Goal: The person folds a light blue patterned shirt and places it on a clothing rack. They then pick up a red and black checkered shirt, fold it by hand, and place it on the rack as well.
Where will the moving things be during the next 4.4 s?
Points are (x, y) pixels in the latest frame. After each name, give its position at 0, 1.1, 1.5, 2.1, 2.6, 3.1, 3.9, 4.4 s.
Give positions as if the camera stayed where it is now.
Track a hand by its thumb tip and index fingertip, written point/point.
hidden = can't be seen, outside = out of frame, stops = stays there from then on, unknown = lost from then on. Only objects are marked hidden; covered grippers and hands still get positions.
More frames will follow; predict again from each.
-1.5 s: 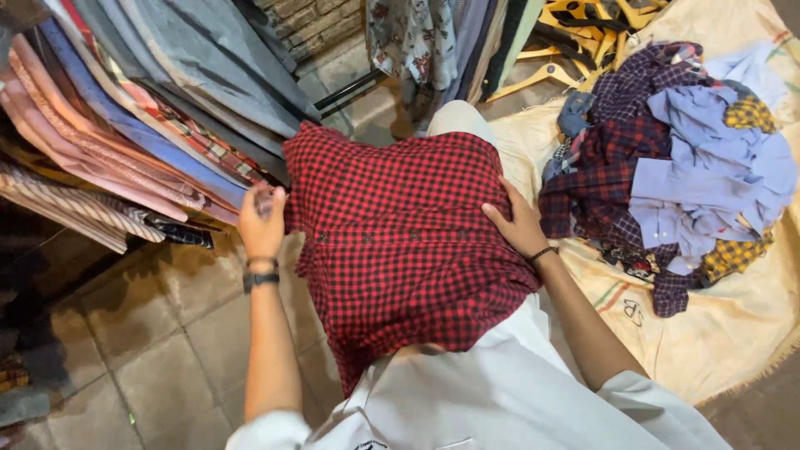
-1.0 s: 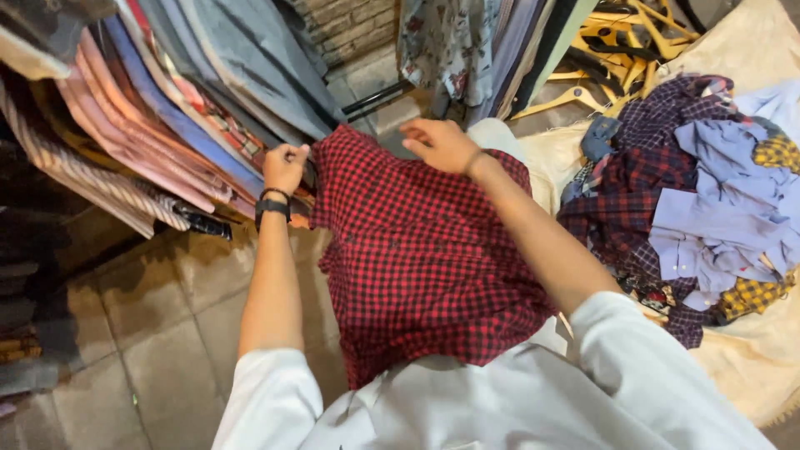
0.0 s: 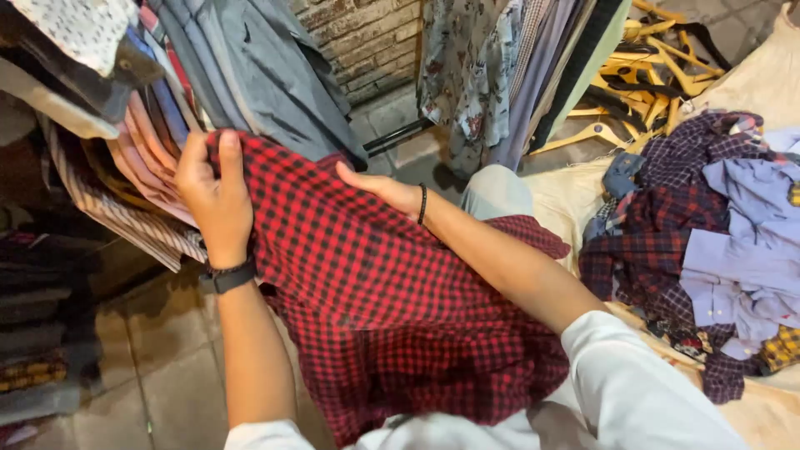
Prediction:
red and black checkered shirt: (398, 294) (459, 265) (451, 262) (447, 259) (409, 258) (438, 271) (441, 265) (444, 260)
left hand: (228, 128)/(232, 146) (375, 174)/(372, 169) (346, 302)/(333, 313) (339, 300)/(348, 321) (267, 255)/(262, 228) (360, 353)/(352, 344) (325, 230)/(310, 232) (379, 256)/(356, 242)
right hand: (337, 167)/(313, 195) (545, 141)/(548, 123) (555, 255)/(572, 248) (400, 338)/(390, 320) (324, 337)/(322, 325) (419, 340)/(394, 329) (568, 236)/(581, 232) (553, 299)/(551, 285)

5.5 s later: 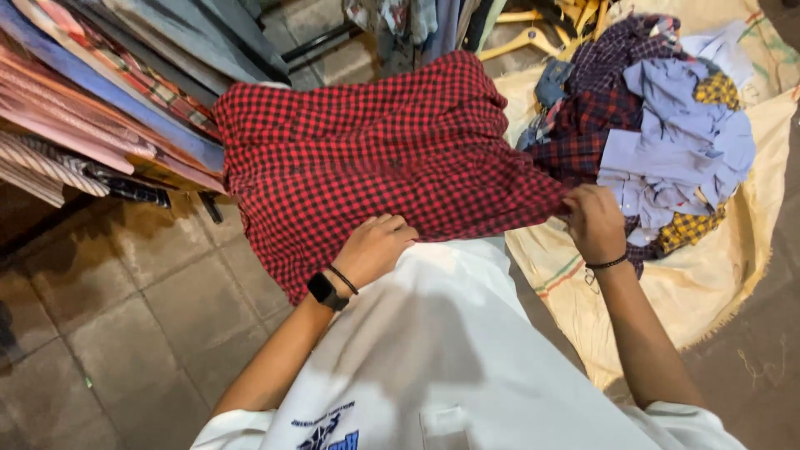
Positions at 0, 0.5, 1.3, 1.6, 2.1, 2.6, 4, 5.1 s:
red and black checkered shirt: (375, 165) (377, 180) (377, 184) (379, 180) (377, 177) (375, 175) (406, 158) (393, 164)
left hand: (413, 246)/(415, 241) (332, 116)/(321, 101) (308, 94)/(301, 96) (309, 95)/(301, 96) (295, 95)/(283, 85) (294, 151)/(259, 124) (485, 154)/(483, 142) (484, 133)/(479, 141)
right hand: (566, 203)/(564, 199) (485, 91)/(489, 68) (465, 76)/(459, 67) (468, 70)/(462, 64) (450, 46)/(446, 32) (472, 156)/(485, 148) (489, 164)/(499, 129) (488, 147)/(491, 141)

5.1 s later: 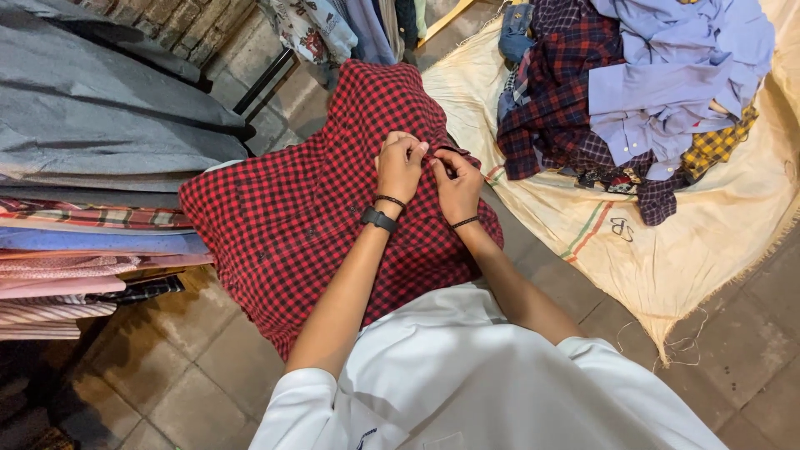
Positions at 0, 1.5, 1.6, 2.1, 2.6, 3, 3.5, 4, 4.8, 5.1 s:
red and black checkered shirt: (340, 210) (339, 217) (337, 220) (331, 221) (326, 221) (328, 220) (328, 221) (330, 218) (325, 222) (325, 227)
left hand: (423, 146)/(423, 154) (394, 143)/(383, 137) (395, 176)/(380, 161) (387, 185)/(386, 181) (376, 172)/(383, 172) (376, 171)/(384, 172) (385, 174)/(385, 170) (386, 170)/(388, 169) (315, 186)/(301, 173) (253, 244)/(218, 251)
right hand: (434, 159)/(434, 151) (458, 179)/(457, 167) (457, 170)/(461, 153) (407, 189)/(401, 178) (380, 187)/(387, 179) (384, 183)/(385, 178) (386, 184)/(385, 179) (387, 184)/(386, 180) (407, 225)/(410, 221) (385, 196)/(378, 159)

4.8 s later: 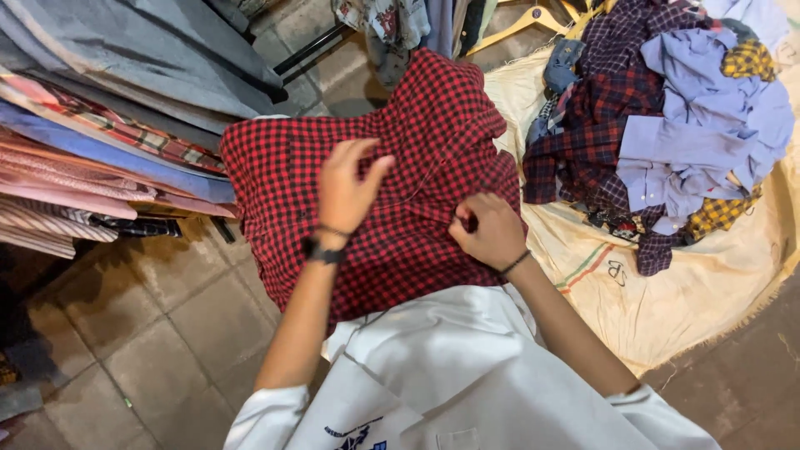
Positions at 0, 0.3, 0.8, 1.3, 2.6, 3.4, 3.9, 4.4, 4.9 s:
red and black checkered shirt: (381, 194) (377, 199) (376, 200) (377, 197) (372, 205) stops
left hand: (386, 155)/(374, 139) (300, 199)/(257, 199) (316, 230)/(279, 241) (406, 218)/(396, 194) (393, 194)/(392, 185) (396, 201)/(391, 192) (397, 199)/(392, 189) (351, 186)/(342, 175) (292, 240)/(258, 226)
right hand: (456, 216)/(461, 213) (446, 182)/(451, 144) (457, 194)/(461, 187) (468, 184)/(469, 182) (400, 214)/(405, 210) (400, 214)/(404, 212) (400, 211)/(403, 206) (407, 217)/(421, 229) (458, 169)/(471, 153)

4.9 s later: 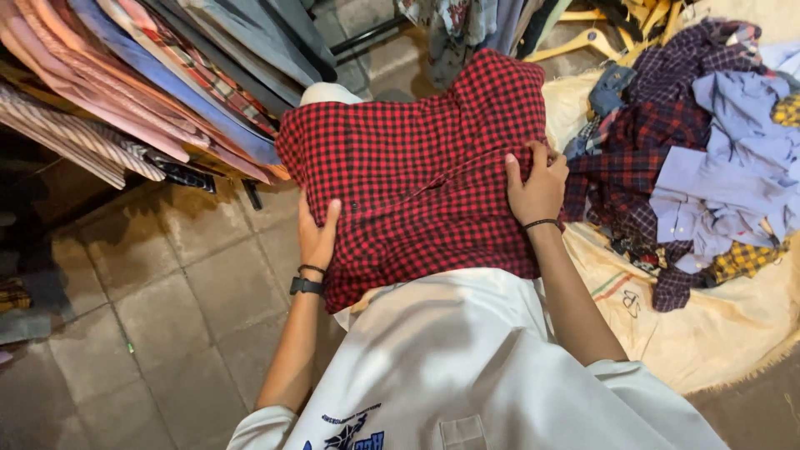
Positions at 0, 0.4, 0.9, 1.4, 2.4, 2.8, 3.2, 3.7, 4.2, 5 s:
red and black checkered shirt: (422, 184) (422, 186) (432, 200) (425, 188) stops
left hand: (343, 197)/(310, 182) (359, 242)/(306, 212) (355, 291)/(334, 277) (443, 222)/(439, 203) (443, 192)/(446, 190) (443, 194)/(448, 195) (443, 195)/(448, 200) (450, 201)/(447, 199) (443, 204)/(444, 200) (441, 198)/(442, 194)
right hand: (509, 159)/(524, 145) (538, 157)/(547, 156) (579, 154)/(588, 152) (497, 189)/(496, 180) (444, 212)/(455, 203) stops

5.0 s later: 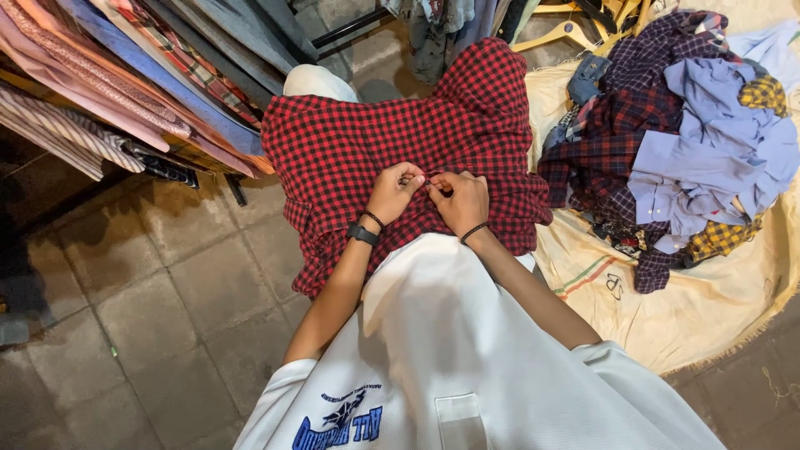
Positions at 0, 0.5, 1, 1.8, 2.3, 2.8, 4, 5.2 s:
left hand: (423, 178)/(424, 174) (427, 184)/(427, 175) (416, 197)/(416, 183) (346, 206)/(338, 193) (299, 203)/(298, 202) (294, 205)/(293, 209) (279, 194)/(271, 189) (373, 190)/(376, 186)
right hand: (431, 188)/(434, 184) (430, 187)/(434, 183) (433, 193)/(436, 188) (391, 214)/(389, 205) (391, 217)/(388, 210) (302, 204)/(297, 201) (374, 185)/(369, 180) (379, 210)/(379, 204)

